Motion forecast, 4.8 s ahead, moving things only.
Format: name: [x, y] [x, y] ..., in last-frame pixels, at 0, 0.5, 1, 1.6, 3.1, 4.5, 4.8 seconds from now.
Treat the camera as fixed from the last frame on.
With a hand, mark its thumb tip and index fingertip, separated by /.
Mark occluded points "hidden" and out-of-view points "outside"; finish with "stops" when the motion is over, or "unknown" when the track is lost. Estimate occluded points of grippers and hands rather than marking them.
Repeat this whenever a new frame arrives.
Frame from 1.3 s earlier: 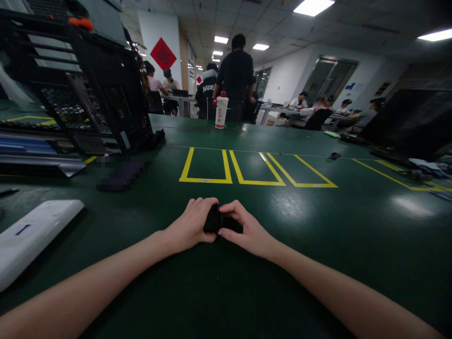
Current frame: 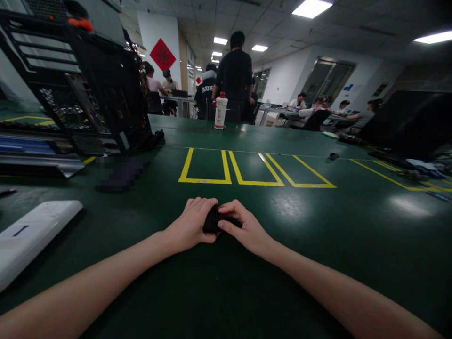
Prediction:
right hand: [220, 225]/[219, 214] [220, 226]/[219, 215] [228, 224]/[227, 208] [216, 227]/[216, 211] stops

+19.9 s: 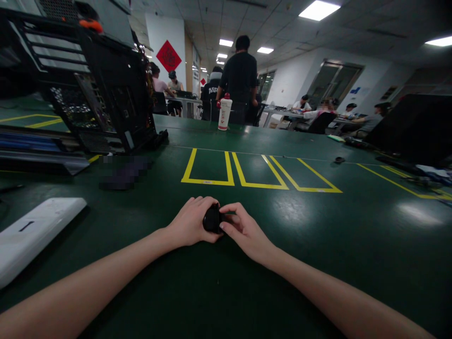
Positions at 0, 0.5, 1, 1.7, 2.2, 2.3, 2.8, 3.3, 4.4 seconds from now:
right hand: [223, 225]/[219, 212] [223, 225]/[221, 214] [224, 226]/[221, 216] [223, 226]/[220, 213] [226, 234]/[222, 217] [226, 234]/[224, 215] [219, 231]/[221, 214] [221, 224]/[222, 214] [222, 230]/[220, 214]

